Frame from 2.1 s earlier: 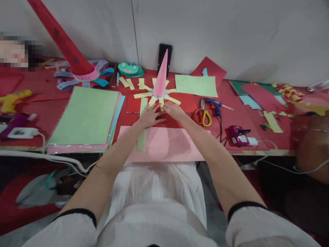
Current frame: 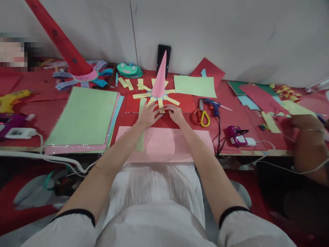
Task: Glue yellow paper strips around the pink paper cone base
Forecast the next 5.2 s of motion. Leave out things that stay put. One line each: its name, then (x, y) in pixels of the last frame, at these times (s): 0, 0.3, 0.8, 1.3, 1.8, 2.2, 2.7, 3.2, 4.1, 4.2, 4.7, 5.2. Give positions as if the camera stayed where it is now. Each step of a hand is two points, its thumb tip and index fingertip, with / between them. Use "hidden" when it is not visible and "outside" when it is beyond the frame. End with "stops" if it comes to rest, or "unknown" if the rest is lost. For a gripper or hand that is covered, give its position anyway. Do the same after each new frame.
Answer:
pink paper cone with yellow strips: (159, 84) (159, 84) (159, 85) (159, 85) (159, 86) (160, 89) (160, 90) stops
long light green paper strip: (141, 137) (141, 137) (141, 137) (141, 137) (141, 137) (140, 128) (140, 133) (138, 132) (139, 118) (140, 120) (144, 123) (143, 125)
left hand: (160, 114)/(162, 109) (161, 114)/(162, 110) (157, 110)/(161, 105) (147, 106)/(151, 101) (144, 110)/(139, 107) (144, 112)/(143, 105) (147, 115)/(148, 107) (143, 110)/(146, 105) (139, 103)/(140, 109) (138, 103)/(140, 109) (144, 108)/(147, 105) (143, 109)/(147, 108)
right hand: (170, 110)/(163, 111) (170, 110)/(163, 110) (171, 110)/(164, 110) (166, 109)/(163, 105) (162, 112)/(158, 107) (164, 109)/(162, 109) (162, 111)/(160, 108) (163, 110)/(160, 106) (162, 113)/(159, 111) (162, 112)/(159, 111) (164, 111)/(161, 111) (164, 109)/(164, 112)

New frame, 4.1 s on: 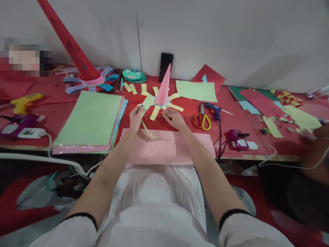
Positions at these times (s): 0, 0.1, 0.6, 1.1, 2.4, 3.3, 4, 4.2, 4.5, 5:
pink paper cone with yellow strips: (162, 93) (162, 94) (164, 96) (163, 96) (166, 96) (165, 98) (164, 100) stops
long light green paper strip: (142, 121) (143, 122) (146, 126) (146, 127) (147, 129) (147, 126) (143, 121) (144, 123) (146, 123) (149, 113)
left hand: (142, 106)/(143, 112) (142, 106)/(143, 112) (147, 111)/(150, 108) (146, 112)/(149, 111) (151, 115)/(155, 115) (149, 112)/(148, 117) (142, 108)/(142, 108) (144, 108)/(143, 107) (148, 107)/(146, 111) (147, 106)/(144, 110)
right hand: (164, 115)/(161, 114) (164, 115)/(161, 114) (166, 114)/(163, 114) (166, 112)/(166, 115) (172, 110)/(171, 115) (170, 111)/(168, 112) (168, 112)/(168, 115) (170, 112)/(168, 114) (171, 109)/(169, 113) (153, 122)/(154, 122)

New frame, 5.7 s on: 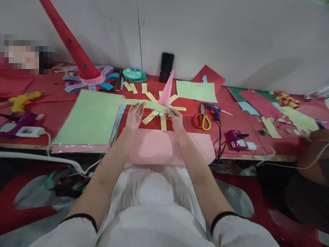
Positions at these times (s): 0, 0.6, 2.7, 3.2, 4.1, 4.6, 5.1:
long light green paper strip: (145, 104) (166, 111) (172, 101) (183, 101) (173, 100) (169, 100) (168, 98)
left hand: (138, 105)/(138, 106) (146, 108)/(150, 108) (151, 115)/(154, 112) stops
right hand: (168, 111)/(167, 108) (179, 108)/(177, 107) (172, 114)/(173, 104) (179, 111)/(186, 103) (171, 114)/(174, 101) (166, 113)/(172, 101) (166, 113)/(170, 103)

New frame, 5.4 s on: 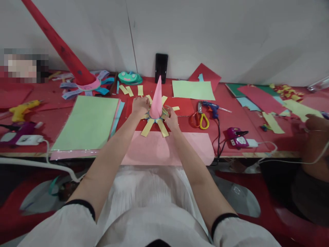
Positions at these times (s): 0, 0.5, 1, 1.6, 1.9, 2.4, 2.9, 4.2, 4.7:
long light green paper strip: (163, 102) (149, 111) (151, 112) (149, 107) (150, 108) (151, 104) (151, 104) (154, 108) (156, 113)
left hand: (149, 100)/(149, 105) (148, 114)/(149, 111) (150, 118)/(151, 109) (151, 114)/(152, 114) (151, 114)/(152, 113) (155, 118)/(154, 111) (144, 112)/(142, 107) (155, 117)/(159, 115) (157, 118)/(162, 115)
right hand: (163, 115)/(165, 105) (167, 115)/(165, 106) (168, 116)/(165, 107) (168, 116)/(167, 107) (169, 116)/(168, 108) (170, 112)/(170, 106) (170, 114)/(169, 108) (170, 116)/(163, 111) (162, 115)/(161, 113)

